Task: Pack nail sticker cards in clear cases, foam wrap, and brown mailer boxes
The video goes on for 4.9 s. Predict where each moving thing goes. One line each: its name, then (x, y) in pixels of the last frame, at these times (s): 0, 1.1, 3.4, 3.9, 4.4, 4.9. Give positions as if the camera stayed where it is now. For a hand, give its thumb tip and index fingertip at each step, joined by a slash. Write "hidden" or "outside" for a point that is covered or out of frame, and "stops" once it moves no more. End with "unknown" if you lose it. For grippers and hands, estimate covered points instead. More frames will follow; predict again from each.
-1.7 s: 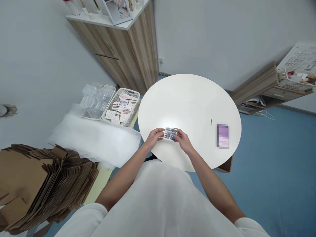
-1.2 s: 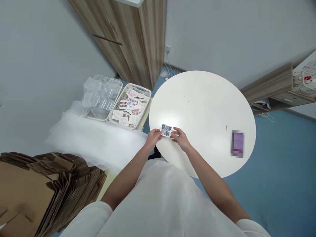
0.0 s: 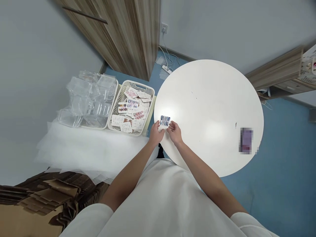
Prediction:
clear hinged plastic case: hidden hidden (58, 131) (132, 153) (194, 167) (209, 158)
left hand: (163, 129)/(159, 121) (166, 149)/(162, 142) unknown
right hand: (168, 129)/(171, 121) (181, 148)/(179, 141) (75, 131)/(64, 113) (146, 155)/(143, 140) (208, 166)/(203, 159) (220, 168)/(216, 160)

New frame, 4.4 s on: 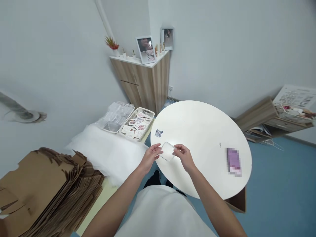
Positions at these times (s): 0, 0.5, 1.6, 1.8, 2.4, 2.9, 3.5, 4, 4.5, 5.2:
clear hinged plastic case: (167, 151) (183, 153) (199, 163) (200, 164) (202, 166) (199, 163) (196, 162) (195, 161) (195, 161) (197, 158)
left hand: (160, 149)/(160, 145) (177, 152)/(176, 151) (200, 172)/(199, 155) (202, 172)/(200, 157) (203, 174)/(202, 160) (198, 171)/(195, 157) (197, 169)/(192, 159) (195, 170)/(191, 159) (192, 170)/(188, 159) (157, 139)/(155, 131)
right hand: (176, 149)/(175, 147) (189, 157)/(189, 156) (204, 174)/(205, 164) (205, 174)/(206, 165) (206, 174)/(208, 167) (210, 156)/(207, 156) (203, 169)/(202, 163) (201, 167)/(201, 162) (204, 167)/(204, 162) (166, 142)/(168, 136)

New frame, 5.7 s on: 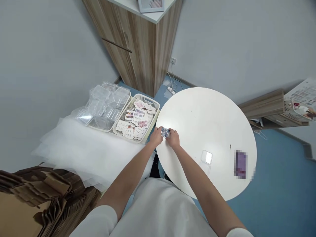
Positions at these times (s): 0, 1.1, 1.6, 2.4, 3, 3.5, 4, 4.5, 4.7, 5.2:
dark blue nail sticker card: (165, 132) (198, 167) (204, 168) (203, 169) (210, 176) (214, 179) (213, 178) (204, 173) (197, 168) (177, 151)
clear hinged plastic case: (205, 163) (205, 163) (205, 163) (205, 166) (212, 173) (216, 176) (214, 178) (204, 173) (197, 168) (177, 151)
left hand: (162, 137)/(162, 128) (193, 172)/(197, 162) (199, 173)/(202, 162) (199, 173)/(199, 167) (209, 178)/(203, 170) (211, 182)/(207, 173) (209, 180)/(205, 172) (202, 177)/(197, 169) (194, 172)/(190, 165) (172, 152)/(171, 147)
right hand: (168, 138)/(169, 129) (200, 174)/(202, 162) (206, 176)/(208, 165) (209, 175)/(209, 165) (221, 176)/(216, 170) (228, 173)/(221, 165) (226, 182)/(221, 170) (213, 180)/(211, 167) (205, 175)/(204, 162) (183, 157)/(183, 149)

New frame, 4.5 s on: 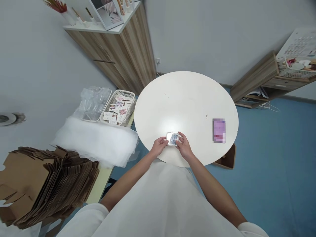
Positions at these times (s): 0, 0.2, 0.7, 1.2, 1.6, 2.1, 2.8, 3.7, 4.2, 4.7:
dark blue nail sticker card: (172, 139) (166, 136) (151, 127) (144, 115) (143, 114) stops
clear hinged plastic case: (172, 139) (166, 136) (149, 126) (143, 115) stops
white foam wrap sheet: hidden hidden hidden hidden hidden hidden hidden (96, 139) (101, 138) (147, 141)
left hand: (168, 141)/(168, 138) (162, 138)/(162, 136) (145, 128)/(147, 125) (142, 119)/(141, 114) (141, 119)/(139, 113) (142, 119)/(138, 113) (139, 148)/(138, 144) (109, 151)/(106, 148) (110, 146)/(104, 145) (135, 137)/(131, 129)
right hand: (177, 141)/(179, 132) (169, 138)/(173, 131) (151, 128)/(155, 124) (142, 116)/(148, 113) (141, 115)/(147, 111) (143, 117)/(150, 112) (148, 142)/(149, 140) (122, 135)/(122, 131) (109, 131)/(106, 131) (160, 139)/(160, 135)

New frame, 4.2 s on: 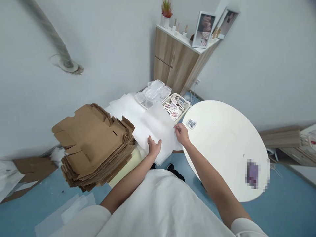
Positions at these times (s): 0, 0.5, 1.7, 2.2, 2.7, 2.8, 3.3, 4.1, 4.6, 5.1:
dark blue nail sticker card: (191, 124) (191, 124) (191, 124) (191, 124) (191, 124) (193, 123) (214, 152) (216, 169) (214, 169) (213, 168)
clear hinged plastic case: (191, 124) (191, 124) (191, 124) (191, 124) (191, 124) (193, 123) (214, 152) (216, 169) (214, 169) (213, 168)
white foam wrap sheet: (157, 130) (197, 153) (216, 158) (216, 157) (216, 157) (216, 157) (216, 157) (216, 157) (216, 157) (217, 160)
left hand: (160, 140)/(150, 136) (187, 144)/(184, 135) (209, 166)/(211, 158) (199, 144)/(196, 136) (187, 127)/(186, 121) (187, 127)/(186, 122) (205, 155)/(208, 150) (207, 170)/(210, 167) (206, 172)/(211, 167) (208, 174)/(215, 169)
right hand: (177, 130)/(174, 128) (215, 158)/(212, 153) (222, 172)/(220, 164) (214, 157)/(214, 150) (195, 132)/(196, 127) (194, 131)/(196, 126) (216, 162)/(217, 157) (218, 180)/(216, 172) (213, 176)/(213, 169) (214, 176)/(213, 170)

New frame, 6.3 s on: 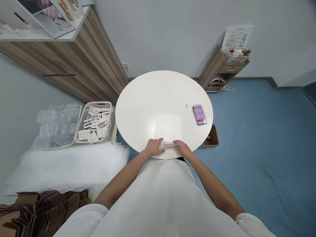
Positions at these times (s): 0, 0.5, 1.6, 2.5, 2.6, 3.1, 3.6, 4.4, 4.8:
clear hinged plastic case: (168, 144) (167, 140) hidden (163, 133) (163, 133) hidden hidden hidden hidden
white foam wrap sheet: (168, 132) (165, 134) (163, 134) (162, 131) (161, 131) (164, 131) (161, 132) (158, 137) (158, 137)
left hand: (164, 150)/(164, 140) (160, 139)/(161, 142) (165, 148)/(165, 139) (153, 132)/(152, 131) (153, 131)/(150, 127) (166, 144)/(166, 134) (165, 149)/(166, 137) (154, 142)/(146, 138) (152, 143)/(151, 143)
right hand: (175, 145)/(172, 143) (172, 136)/(170, 135) (170, 146)/(168, 141) (170, 129)/(168, 127) (172, 129)/(171, 125) (173, 132)/(176, 128) (167, 140)/(166, 137) (165, 145)/(163, 137) (165, 146)/(163, 138)

